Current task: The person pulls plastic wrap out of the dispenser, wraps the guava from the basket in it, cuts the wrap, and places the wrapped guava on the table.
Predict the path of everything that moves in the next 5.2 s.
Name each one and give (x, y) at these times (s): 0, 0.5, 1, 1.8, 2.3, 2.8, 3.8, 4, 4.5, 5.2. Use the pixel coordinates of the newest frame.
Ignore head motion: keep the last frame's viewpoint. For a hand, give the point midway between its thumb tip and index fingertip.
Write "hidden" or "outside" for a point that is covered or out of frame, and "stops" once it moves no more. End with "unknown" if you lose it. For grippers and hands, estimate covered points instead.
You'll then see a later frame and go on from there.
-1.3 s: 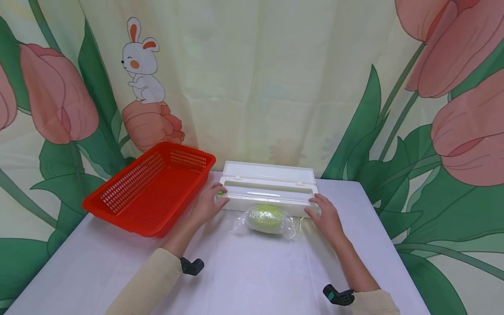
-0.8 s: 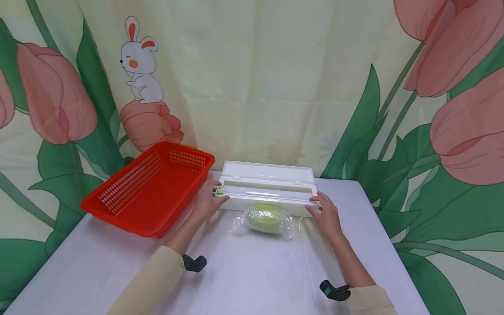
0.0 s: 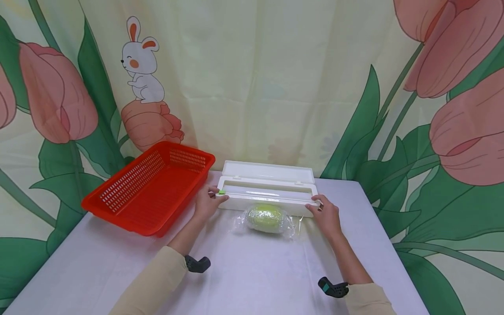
small green slide cutter: (222, 192) (230, 194) (241, 194) (241, 194) (241, 194) (241, 194) (241, 195) (240, 195) (252, 194) (315, 202)
right hand: (312, 203) (313, 203) (312, 203) (292, 197) (277, 196) (260, 196) (242, 195) (242, 194) (247, 196) (320, 203)

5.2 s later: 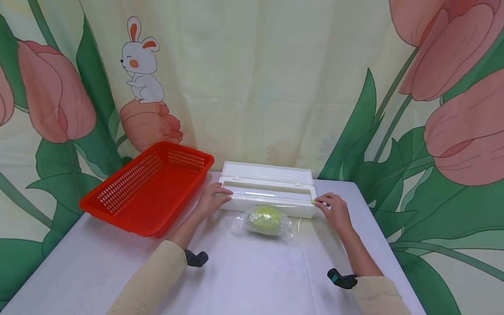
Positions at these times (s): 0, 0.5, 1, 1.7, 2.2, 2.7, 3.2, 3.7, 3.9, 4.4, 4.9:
left hand: (233, 195) (232, 195) (234, 198) (255, 214) (258, 213) (255, 213) (257, 216) (260, 219) (263, 221) (261, 218) (252, 211)
right hand: (319, 203) (311, 206) (308, 207) (286, 214) (280, 216) (283, 216) (278, 218) (277, 222) (277, 222) (271, 222) (282, 216)

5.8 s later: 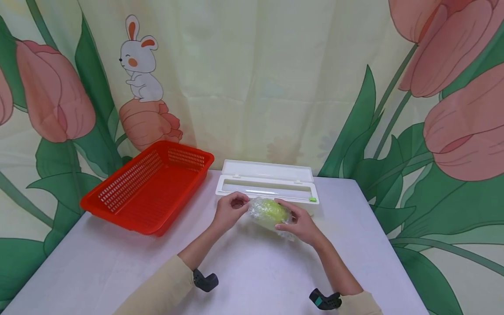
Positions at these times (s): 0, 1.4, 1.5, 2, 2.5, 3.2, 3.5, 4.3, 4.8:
green guava in clear plastic wrap: (270, 214) (257, 212) (257, 212) (254, 211) (254, 212) (255, 211) (255, 211) (254, 207) (258, 209)
left hand: (252, 203) (251, 188) (251, 188) (251, 191) (253, 190) (254, 194) (255, 194) (248, 192) (255, 193)
right hand: (278, 213) (262, 213) (262, 213) (260, 215) (259, 216) (258, 215) (260, 215) (267, 207) (269, 207)

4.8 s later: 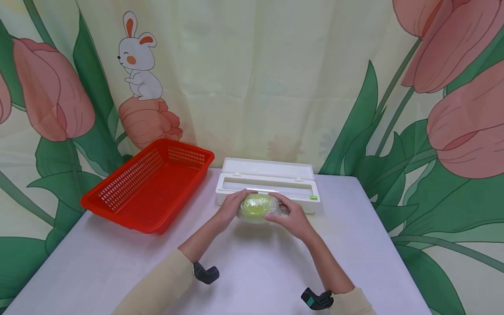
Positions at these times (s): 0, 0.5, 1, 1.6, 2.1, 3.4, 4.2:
green guava in clear plastic wrap: (258, 207) (255, 218) (253, 213) (257, 206) (256, 208) (262, 218) (265, 222)
left hand: (255, 192) (263, 213) (261, 208) (260, 201) (263, 197) (272, 202) (275, 203)
right hand: (270, 205) (265, 213) (273, 201) (266, 203) (264, 204) (264, 215) (269, 211)

